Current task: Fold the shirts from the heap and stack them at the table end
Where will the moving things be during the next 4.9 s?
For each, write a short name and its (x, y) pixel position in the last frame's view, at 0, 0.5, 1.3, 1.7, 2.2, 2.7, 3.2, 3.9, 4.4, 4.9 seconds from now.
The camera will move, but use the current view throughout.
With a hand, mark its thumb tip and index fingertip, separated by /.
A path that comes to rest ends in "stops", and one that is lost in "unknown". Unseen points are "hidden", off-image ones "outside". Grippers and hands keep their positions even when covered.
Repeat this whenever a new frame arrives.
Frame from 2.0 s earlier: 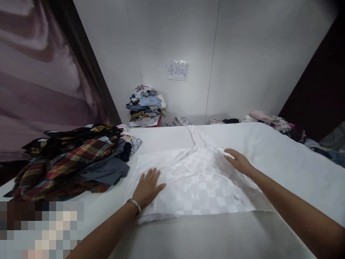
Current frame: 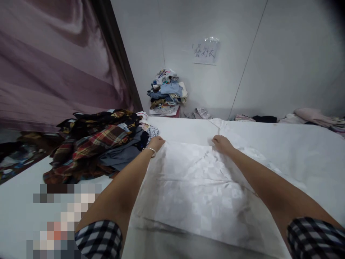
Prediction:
white satin checkered shirt: (202, 183) (202, 184) (207, 183) (213, 195) (224, 199) (229, 205) (228, 190) (229, 216) (227, 221) (207, 226)
right hand: (213, 141)/(212, 143) (210, 145)/(210, 144) (234, 132)/(235, 132) (218, 197)/(208, 189) (224, 207)/(213, 197) (248, 167)/(238, 155) (327, 98)/(323, 90) outside unknown

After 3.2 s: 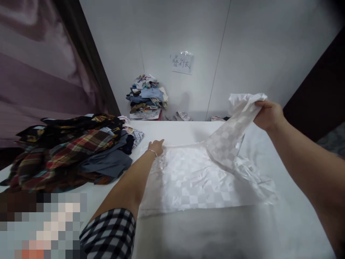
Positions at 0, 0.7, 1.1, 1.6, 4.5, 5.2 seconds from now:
white satin checkered shirt: (208, 173) (208, 186) (207, 189) (194, 194) (190, 184) (191, 182)
left hand: (160, 149)/(164, 141) (152, 178)/(157, 178) (152, 185)/(157, 181) (156, 170)/(167, 171) (138, 164)/(140, 168) (151, 163)/(146, 168)
right hand: (253, 103)/(251, 99) (300, 141)/(295, 135) (315, 167)/(311, 160) (189, 189)/(186, 180) (221, 158)/(222, 161) (220, 159)/(222, 164)

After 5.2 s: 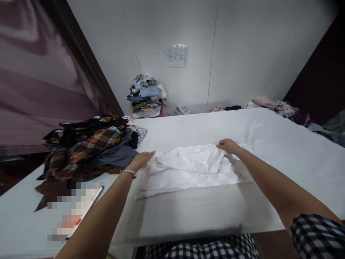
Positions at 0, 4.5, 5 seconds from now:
white satin checkered shirt: (191, 168) (184, 167) (184, 172)
left hand: (155, 153)/(151, 159) (145, 167)/(143, 163) (149, 170)/(146, 167)
right hand: (217, 146)/(220, 150) (236, 145)/(234, 145) (227, 143)/(227, 138)

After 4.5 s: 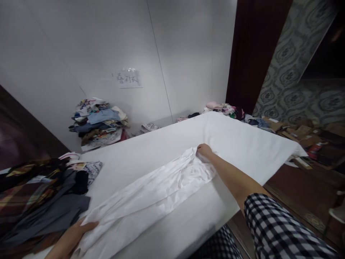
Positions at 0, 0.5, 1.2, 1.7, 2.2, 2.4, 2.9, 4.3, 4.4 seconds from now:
white satin checkered shirt: (154, 193) (153, 198) (175, 185) (174, 186) (184, 179) stops
left hand: (99, 216)/(99, 211) (105, 218)/(102, 215) (105, 228)/(98, 226) (104, 219)/(105, 213) (150, 166)/(149, 166) (141, 179)/(138, 178) (151, 199)/(139, 191) (150, 192)/(145, 191) (150, 192)/(147, 191)
right hand: (199, 150)/(197, 150) (189, 151)/(188, 146) (145, 208)/(143, 191) (142, 216)/(141, 200) (171, 172)/(164, 175) (173, 180)/(170, 175) (174, 179)/(170, 173) (160, 202)/(162, 186) (158, 203)/(160, 187)

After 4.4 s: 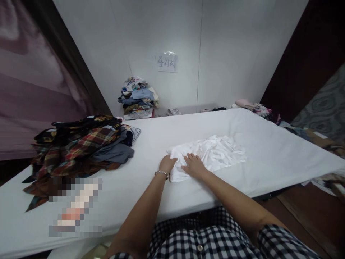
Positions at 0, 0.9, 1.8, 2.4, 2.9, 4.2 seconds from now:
white satin checkered shirt: (206, 156) (186, 160) (195, 156) (198, 156) (199, 157) (201, 168)
left hand: (176, 158)/(173, 157) (158, 157)/(151, 151) (179, 151)/(172, 149) (180, 144)/(174, 141) (195, 145)/(190, 138) (184, 181)/(186, 169)
right hand: (182, 167)/(183, 158) (175, 160)/(175, 152) (205, 162)/(200, 150) (213, 165)/(212, 157) (211, 163)/(209, 165) (228, 186)/(218, 176)

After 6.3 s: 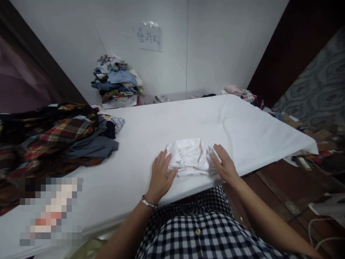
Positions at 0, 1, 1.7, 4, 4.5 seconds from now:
left hand: (175, 169)/(172, 158) (200, 150)/(197, 159) (178, 170)/(178, 161) unknown
right hand: (212, 157)/(211, 147) (208, 170)/(202, 162) (211, 167)/(212, 172) (228, 140)/(230, 133) (263, 138)/(272, 138)

